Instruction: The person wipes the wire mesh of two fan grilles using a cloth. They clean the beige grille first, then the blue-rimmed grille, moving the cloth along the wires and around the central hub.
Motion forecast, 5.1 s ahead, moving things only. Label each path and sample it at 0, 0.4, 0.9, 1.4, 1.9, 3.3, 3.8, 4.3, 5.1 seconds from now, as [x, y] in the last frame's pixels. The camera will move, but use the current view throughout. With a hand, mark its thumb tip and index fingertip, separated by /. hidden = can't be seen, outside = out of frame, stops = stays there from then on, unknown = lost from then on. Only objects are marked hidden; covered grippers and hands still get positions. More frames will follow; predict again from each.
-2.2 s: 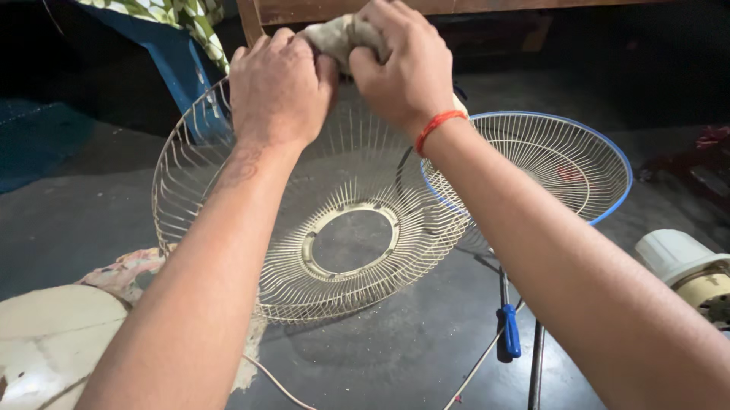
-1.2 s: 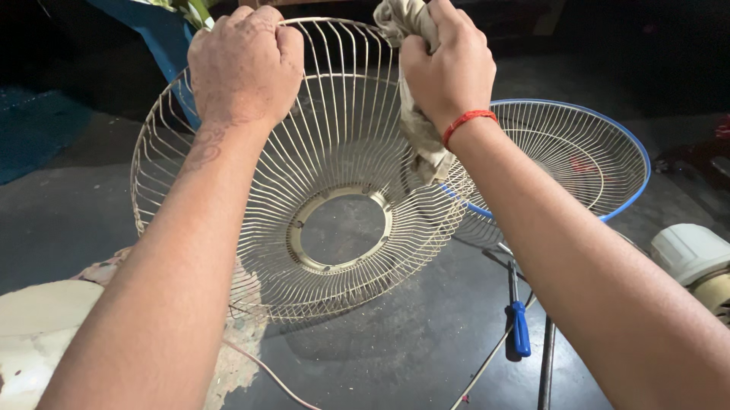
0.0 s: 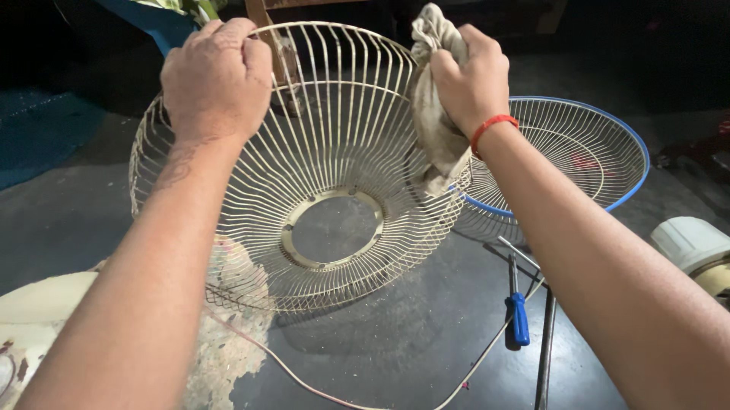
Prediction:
beige wire fan grille: [306, 171] [299, 171] [326, 177] [316, 170] [312, 170] [293, 168] [324, 159] [338, 172] [311, 183]
dirty off-white cloth: [433, 100] [472, 157] [356, 33] [416, 72] [437, 93] [457, 230] [487, 156] [472, 119] [363, 33]
left hand: [245, 45]/[252, 31] [216, 52]/[225, 37] [291, 47]/[284, 36] [263, 41]/[271, 25] [246, 41]/[257, 22] [182, 41]/[198, 37] [144, 127]/[170, 141] [173, 107]/[195, 130] [317, 41]/[296, 31]
right hand: [443, 54]/[456, 62] [480, 125]/[473, 129] [365, 29]/[347, 7] [427, 38]/[419, 41] [453, 61]/[449, 43] [461, 199]/[449, 202] [501, 117]/[495, 120] [481, 76]/[478, 67] [397, 67]/[388, 16]

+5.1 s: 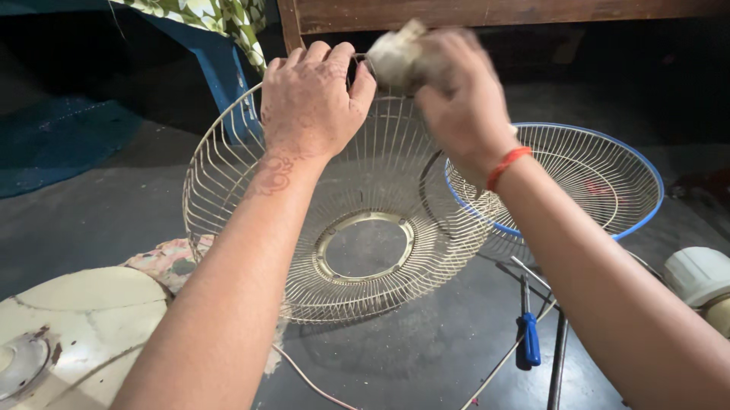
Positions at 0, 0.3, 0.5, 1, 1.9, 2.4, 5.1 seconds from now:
beige wire fan grille: [344, 194] [338, 190] [337, 189] [336, 186] [317, 194] [349, 193] hidden
dirty off-white cloth: [401, 63] [397, 67] [415, 76] [436, 94] [420, 189] [390, 63] [379, 77]
left hand: [360, 68]/[341, 59] [342, 62]/[327, 49] [341, 58]/[324, 46] [341, 57]/[324, 44] [298, 59]/[276, 61] [373, 73]/[342, 61] unknown
right hand: [430, 93]/[425, 49] [425, 87]/[407, 58] [436, 95]/[421, 69] [459, 115]/[451, 83] [442, 170]/[430, 143] [374, 52]/[388, 59] [388, 83]/[396, 74]

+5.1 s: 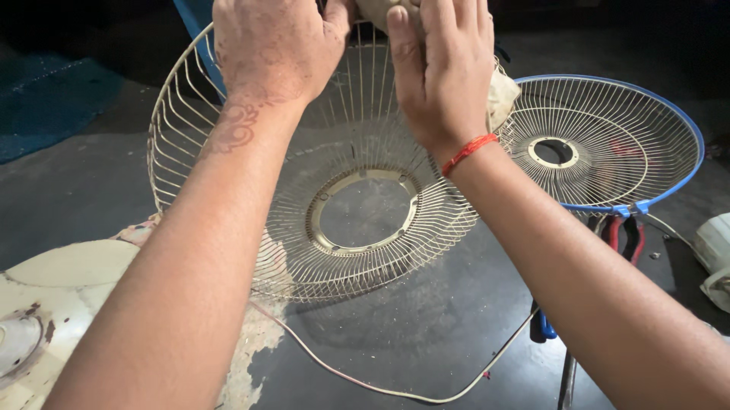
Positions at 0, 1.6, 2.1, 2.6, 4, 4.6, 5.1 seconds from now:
dirty off-white cloth: [394, 14] [434, 30] [415, 24] [393, 59] [416, 70] [372, 186] [458, 62]
right hand: [404, 21]/[413, 10] outside/[450, 10] [411, 29]/[424, 13] [381, 118]/[384, 79] [424, 87]/[438, 42] [401, 213]/[389, 186] [470, 13]/outside

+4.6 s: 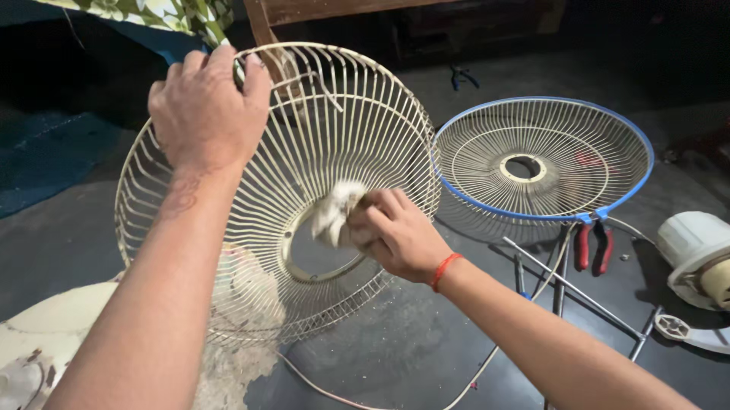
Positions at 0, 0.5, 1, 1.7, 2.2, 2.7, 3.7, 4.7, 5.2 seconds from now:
beige wire fan grille: [285, 194] [304, 190] [303, 187] [275, 198] [275, 198] [275, 198] [305, 191] [292, 192] [295, 191]
dirty off-white cloth: [342, 216] [406, 99] [411, 100] [371, 244] [362, 251] [347, 297] [353, 321] [329, 335] [355, 350]
left hand: [249, 63]/[226, 50] [264, 65]/[253, 55] [261, 59]/[253, 53] [263, 78]/[204, 64] [287, 93]/[210, 59] [286, 90]/[206, 57] [344, 94]/[267, 50] [330, 84]/[247, 45] [333, 89]/[256, 50]
right hand: [372, 240]/[358, 215] [411, 58]/[414, 45] [423, 101]/[423, 75] [381, 269]/[373, 239] [373, 269]/[366, 245] [342, 298]/[335, 276] [355, 305]/[340, 281] [304, 285]/[306, 265] [318, 299]/[324, 295]

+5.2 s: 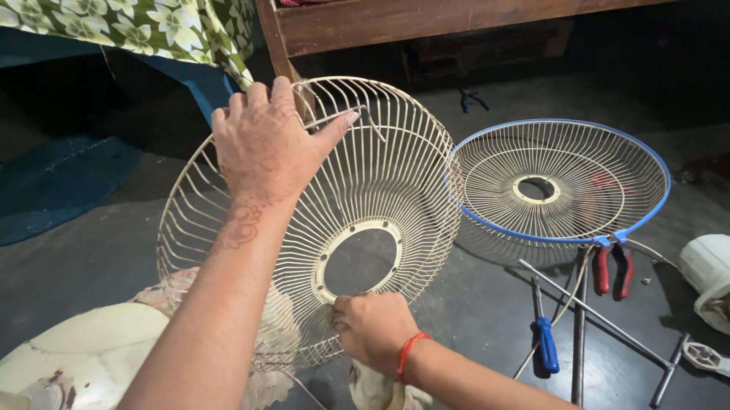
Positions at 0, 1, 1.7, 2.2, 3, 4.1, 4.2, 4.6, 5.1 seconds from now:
beige wire fan grille: [317, 219] [322, 222] [324, 222] [319, 223] [312, 226] [343, 217] [341, 217] [333, 215] [305, 218]
dirty off-white cloth: [376, 378] [392, 373] [370, 371] [369, 373] [412, 335] [387, 116] [389, 118] [388, 126] [383, 257]
left hand: [353, 122]/[281, 88] [360, 124]/[289, 92] [363, 123]/[294, 93] [347, 122]/[273, 87] [335, 128]/[259, 92] [387, 117]/[332, 78] [385, 119]/[336, 74] [358, 118]/[315, 64] [334, 103]/[263, 72]
right hand: [338, 324]/[344, 321] [358, 327]/[368, 317] [332, 319]/[344, 308] [333, 316]/[337, 306] [382, 307]/[398, 286] [377, 109]/[387, 77] [383, 113]/[393, 81] [394, 143]/[399, 108] [396, 271]/[390, 251]

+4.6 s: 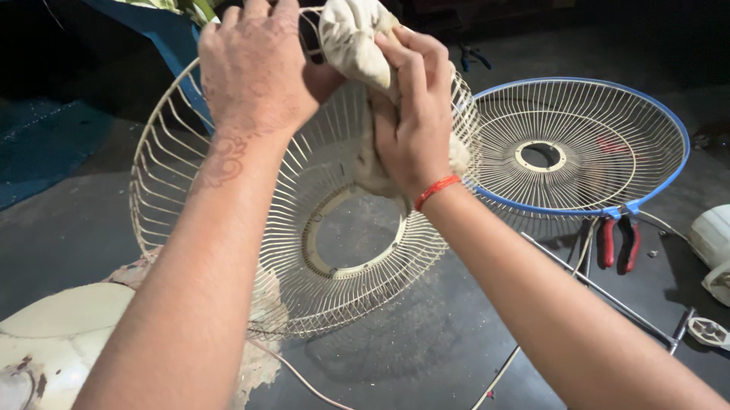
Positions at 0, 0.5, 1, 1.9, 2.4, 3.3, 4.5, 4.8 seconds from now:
beige wire fan grille: [314, 177] [284, 180] [304, 184] [321, 177] [300, 181] [284, 192] [305, 187] [296, 187]
dirty off-white cloth: [371, 74] [368, 222] [416, 192] [401, 52] [392, 71] [401, 220] [388, 64] [389, 66]
left hand: [337, 66]/[286, 0] [310, 50]/[227, 11] [349, 71]/[267, 23] [364, 74]/[289, 18] [327, 69]/[256, 29] [281, 89]/[204, 50] [305, 88]/[239, 42] [292, 83]/[229, 44]
right hand: [378, 94]/[382, 52] [382, 236]/[375, 215] [436, 168]/[434, 140] [400, 42]/[413, 24] [397, 101]/[404, 64] [424, 226]/[409, 210] [388, 60]/[402, 36] [395, 62]/[411, 43]

